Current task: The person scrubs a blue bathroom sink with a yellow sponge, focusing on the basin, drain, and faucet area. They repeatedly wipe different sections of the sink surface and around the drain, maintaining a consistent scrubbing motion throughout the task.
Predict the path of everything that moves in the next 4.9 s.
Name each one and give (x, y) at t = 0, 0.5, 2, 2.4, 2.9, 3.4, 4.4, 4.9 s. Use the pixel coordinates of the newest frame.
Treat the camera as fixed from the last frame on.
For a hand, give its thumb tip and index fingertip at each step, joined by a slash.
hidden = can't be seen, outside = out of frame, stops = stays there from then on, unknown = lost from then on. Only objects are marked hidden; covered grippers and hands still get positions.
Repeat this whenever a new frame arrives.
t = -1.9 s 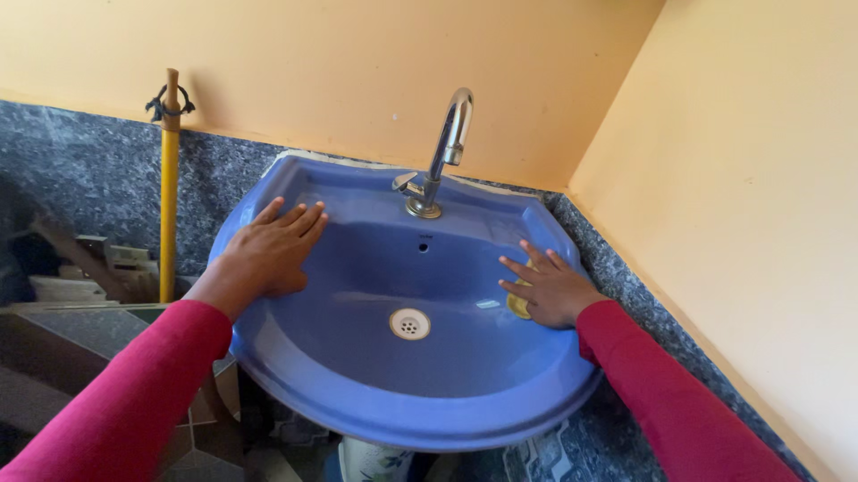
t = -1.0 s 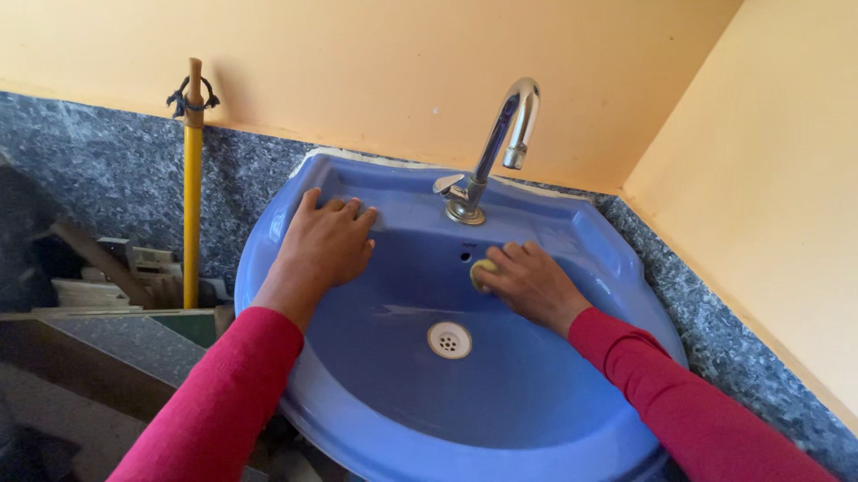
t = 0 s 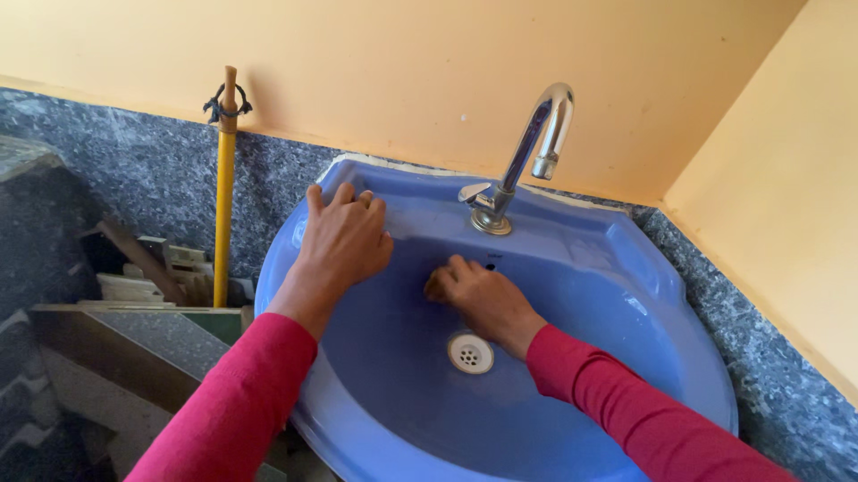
yellow sponge: (438, 285) (440, 268) (404, 312) (418, 290) (430, 295) (558, 330) (532, 396) (469, 368)
left hand: (381, 235)/(371, 220) (384, 239)/(373, 217) (355, 220)/(351, 213) (356, 220)/(353, 209) (376, 221)/(374, 213) (382, 241)/(379, 242) (381, 238)/(378, 237) (365, 215)/(352, 208)
right hand: (450, 298)/(444, 286) (448, 285)/(454, 267) (415, 326)/(423, 295) (426, 314)/(404, 292) (446, 316)/(420, 309) (561, 334)/(532, 311) (541, 404)/(523, 370) (475, 392)/(457, 351)

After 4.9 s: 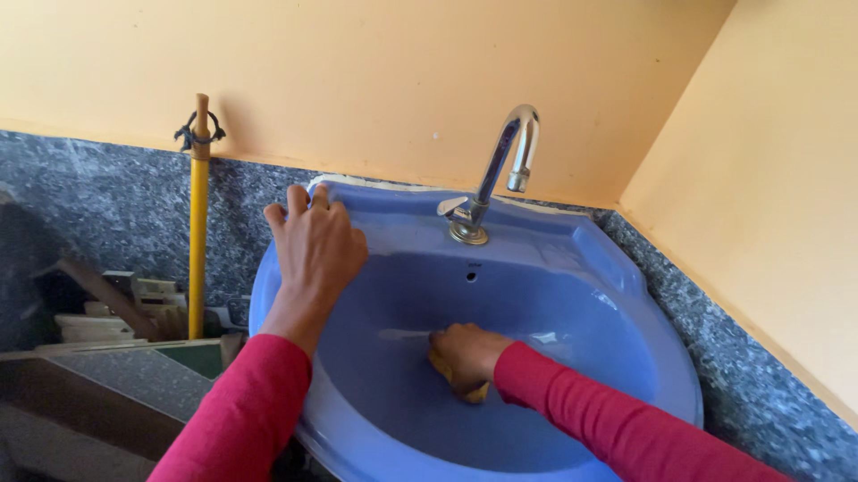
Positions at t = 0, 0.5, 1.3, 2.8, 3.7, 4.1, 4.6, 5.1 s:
yellow sponge: (456, 371) (399, 341) (367, 324) (532, 243) (550, 236) (514, 235) (537, 228) (549, 210)
left hand: (346, 232)/(333, 225) (326, 221)/(318, 220) (327, 231)/(318, 223) (357, 238)/(346, 248) (363, 219)/(356, 228) (368, 225)/(362, 226) stops
right hand: (464, 393)/(443, 356) (407, 363)/(396, 325) (389, 341)/(363, 324) (531, 246)/(532, 236) (538, 239)/(551, 238) (516, 242)/(522, 232) (539, 231)/(542, 224) (547, 214)/(549, 202)

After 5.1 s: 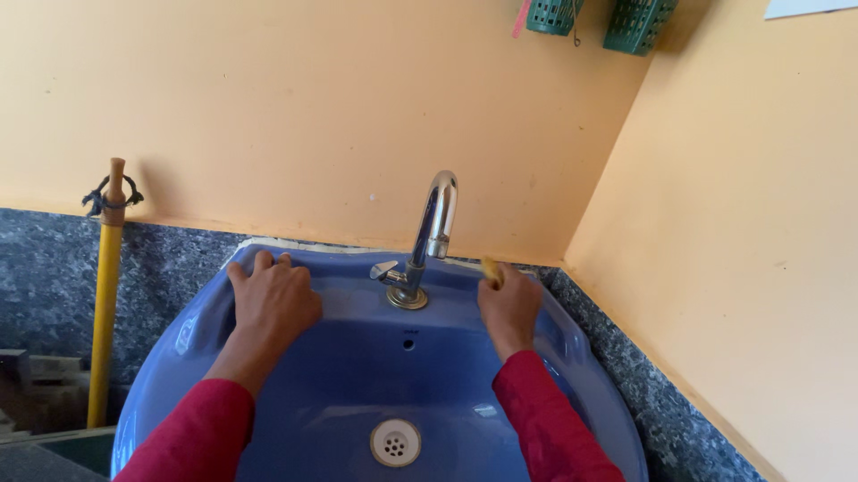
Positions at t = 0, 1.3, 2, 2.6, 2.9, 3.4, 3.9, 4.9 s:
yellow sponge: (492, 273) (489, 291) (434, 304) (407, 309) (424, 307) (415, 311) (397, 313) (334, 267)
left hand: (300, 295)/(296, 292) (302, 295)/(294, 291) (295, 299)/(291, 294) (298, 299)/(295, 297) (301, 298)/(296, 295) (342, 301)/(323, 321) (381, 326)/(375, 314) (321, 278)/(324, 261)
right hand: (487, 279)/(491, 266) (470, 302)/(482, 303) (419, 307)/(456, 318) (400, 316)/(424, 316) (405, 312)/(431, 317) (455, 293)/(468, 298) (473, 313)/(486, 318) (457, 310)/(469, 315)

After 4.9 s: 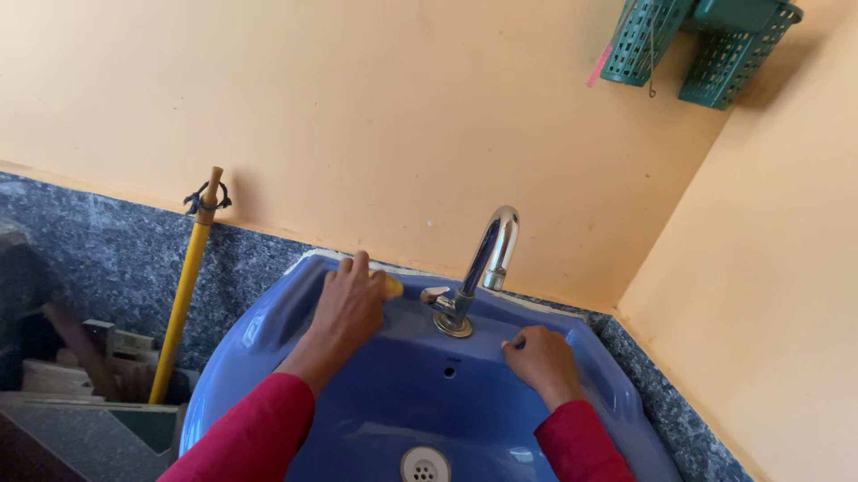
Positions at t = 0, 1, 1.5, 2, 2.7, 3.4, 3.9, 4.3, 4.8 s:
yellow sponge: (387, 287) (364, 280) (363, 279) (320, 277) (277, 383) (352, 322) (293, 372) (322, 332) (326, 320)
left hand: (375, 295)/(380, 279) (352, 292)/(346, 278) (345, 289)/(357, 278) (313, 290)/(312, 275) (266, 419)/(279, 383) (340, 339)/(355, 306) (278, 392)/(291, 357) (308, 352)/(331, 307) (316, 336)/(320, 298)
right hand: (503, 345)/(515, 352) (503, 346)/(518, 351) (502, 345)/(517, 349) (502, 345)/(516, 344) (501, 456)/(508, 434) (453, 435)/(456, 367) (485, 452)/(478, 409) (485, 442)/(480, 402) (483, 437)/(483, 402)

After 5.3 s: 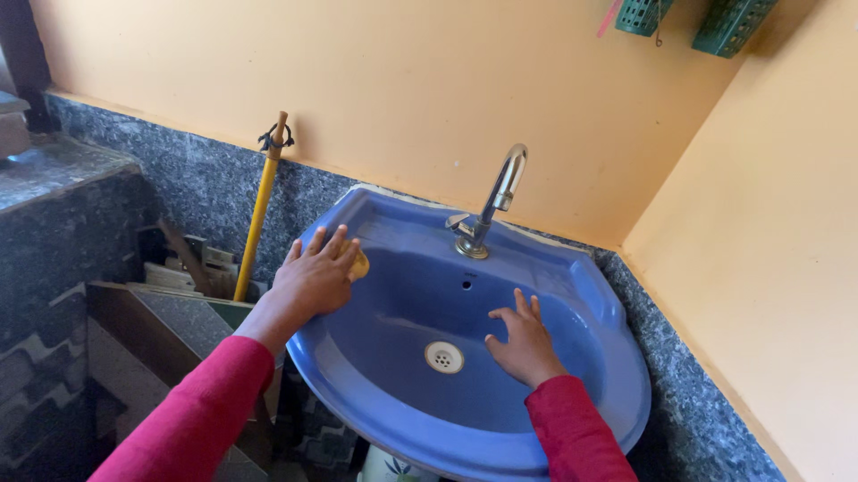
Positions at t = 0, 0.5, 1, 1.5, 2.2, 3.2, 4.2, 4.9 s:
yellow sponge: (354, 264) (387, 233) (334, 299) (364, 249) (343, 328) hidden (587, 455) (596, 387)
left hand: (349, 276)/(357, 238) (384, 238)/(384, 215) (324, 313)/(323, 273) (356, 258)/(361, 223) (331, 341)/(336, 295) (317, 294)/(318, 263) (342, 322)/(339, 280) (349, 321)/(345, 275)
right hand: (489, 341)/(492, 317) (491, 337)/(495, 315) (495, 339)/(501, 319) (495, 352)/(500, 335) (500, 348)/(503, 336) (327, 388)/(347, 390) (586, 428)/(568, 422) (588, 380)/(599, 348)

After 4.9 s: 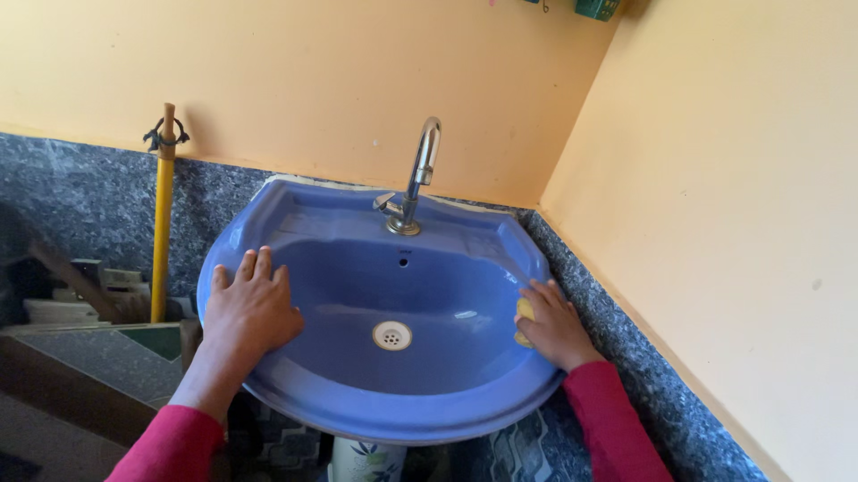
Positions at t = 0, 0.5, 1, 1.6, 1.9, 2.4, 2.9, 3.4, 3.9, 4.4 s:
yellow sponge: (526, 323) hidden hidden hidden (451, 265) (413, 293) (356, 314) (333, 321) (376, 325) (461, 363)
left hand: (292, 311)/(278, 267) (291, 310)/(268, 250) (275, 289)/(285, 230) (289, 282)/(279, 225) (286, 282)/(278, 227) (286, 281)/(276, 227) (286, 251)/(282, 231) stops
right hand: (518, 318)/(524, 290) (506, 316)/(519, 279) (479, 316)/(467, 285) (457, 292)/(446, 270) (456, 283)/(458, 251) (429, 296)/(414, 281) (376, 316)/(357, 305) (340, 331)/(331, 309) (375, 335)/(367, 313) (443, 376)/(438, 356)

